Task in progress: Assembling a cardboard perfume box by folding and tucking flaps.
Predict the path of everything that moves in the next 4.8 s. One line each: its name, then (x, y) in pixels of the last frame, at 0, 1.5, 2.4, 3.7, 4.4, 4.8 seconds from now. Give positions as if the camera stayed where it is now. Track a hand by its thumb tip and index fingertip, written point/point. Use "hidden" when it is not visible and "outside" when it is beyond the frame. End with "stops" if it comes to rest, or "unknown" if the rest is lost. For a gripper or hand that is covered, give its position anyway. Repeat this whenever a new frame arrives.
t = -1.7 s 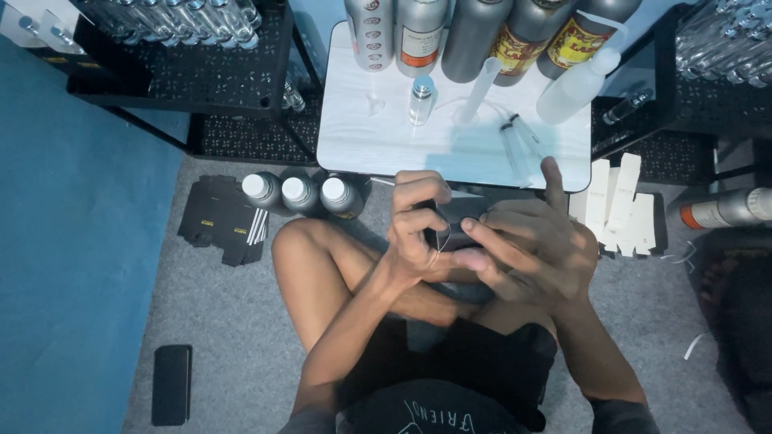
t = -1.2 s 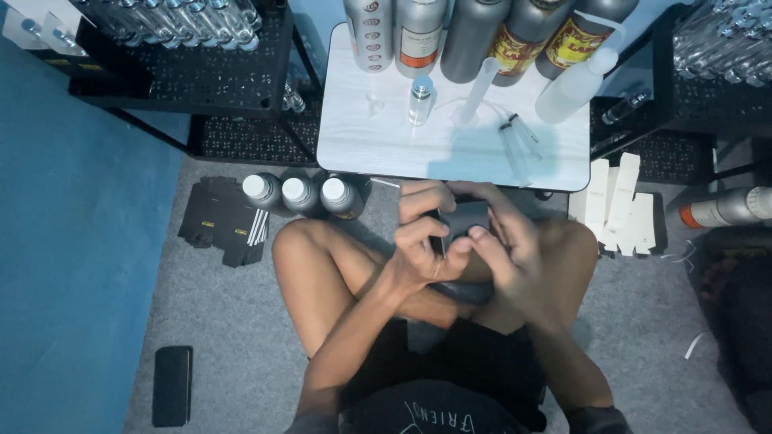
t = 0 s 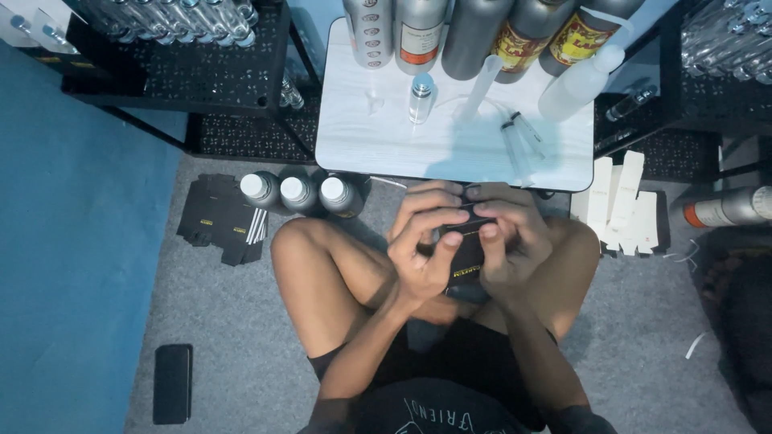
black cardboard perfume box: (464, 241) (462, 236) (456, 245) (456, 232) (447, 230) (443, 221)
left hand: (462, 230)/(469, 210) (465, 229)/(458, 226) (464, 194)/(475, 184) (456, 202)/(465, 169) (441, 186)/(451, 157) (445, 179)/(449, 148)
right hand: (481, 216)/(480, 205) (485, 218)/(478, 213) (483, 190)/(473, 193) (468, 200)/(476, 155) (476, 186)/(468, 142) (458, 199)/(455, 145)

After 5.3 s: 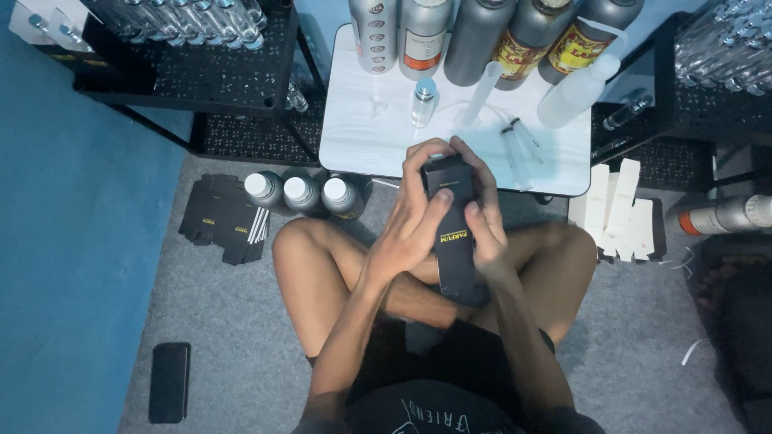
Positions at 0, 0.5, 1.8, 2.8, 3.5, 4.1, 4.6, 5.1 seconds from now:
black cardboard perfume box: (452, 222) (450, 214) (466, 234) (468, 242) (464, 252) (461, 249) (464, 253) (464, 255)
left hand: (444, 191)/(446, 148) (467, 209)/(431, 172) (479, 252)/(457, 231) (479, 258)/(451, 228) (488, 294)/(429, 230) (443, 221)/(453, 192) (451, 226)/(455, 205) (453, 232)/(455, 212)
right hand: (470, 202)/(465, 153) (459, 216)/(475, 156) (467, 249)/(498, 196) (476, 252)/(475, 213) (480, 255)/(491, 199) (491, 211)/(492, 174) (499, 222)/(473, 207) (493, 223)/(470, 211)

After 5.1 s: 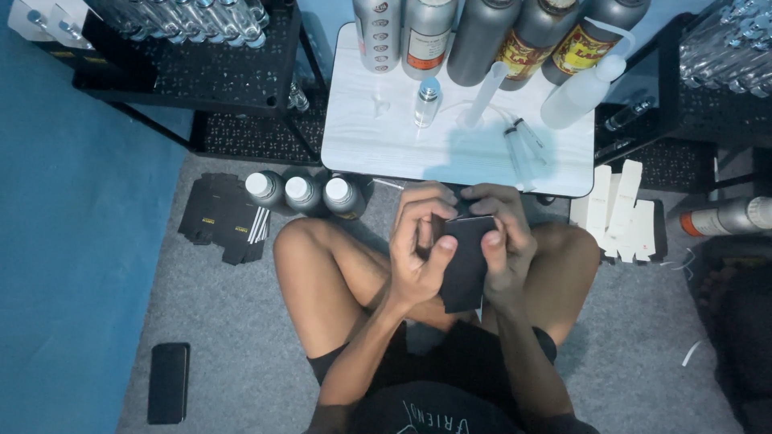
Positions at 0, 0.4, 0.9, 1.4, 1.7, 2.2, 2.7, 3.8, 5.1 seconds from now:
black cardboard perfume box: (464, 257) (468, 255) (457, 210) (443, 195) (462, 218) (457, 227) (456, 232) (455, 241) (453, 245)
left hand: (454, 233)/(455, 213) (462, 233)/(457, 206) (438, 189)/(439, 156) (441, 212)/(415, 189) (466, 233)/(448, 179) (468, 243)/(448, 179) (468, 240)/(455, 192) (460, 236)/(453, 217) (456, 257)/(446, 203)
right hand: (494, 225)/(470, 212) (504, 216)/(476, 203) (490, 184)/(473, 188) (469, 225)/(499, 177) (474, 218)/(507, 187) (470, 221)/(482, 196) (472, 226)/(468, 203) (466, 228)/(458, 214) (468, 241)/(480, 206)

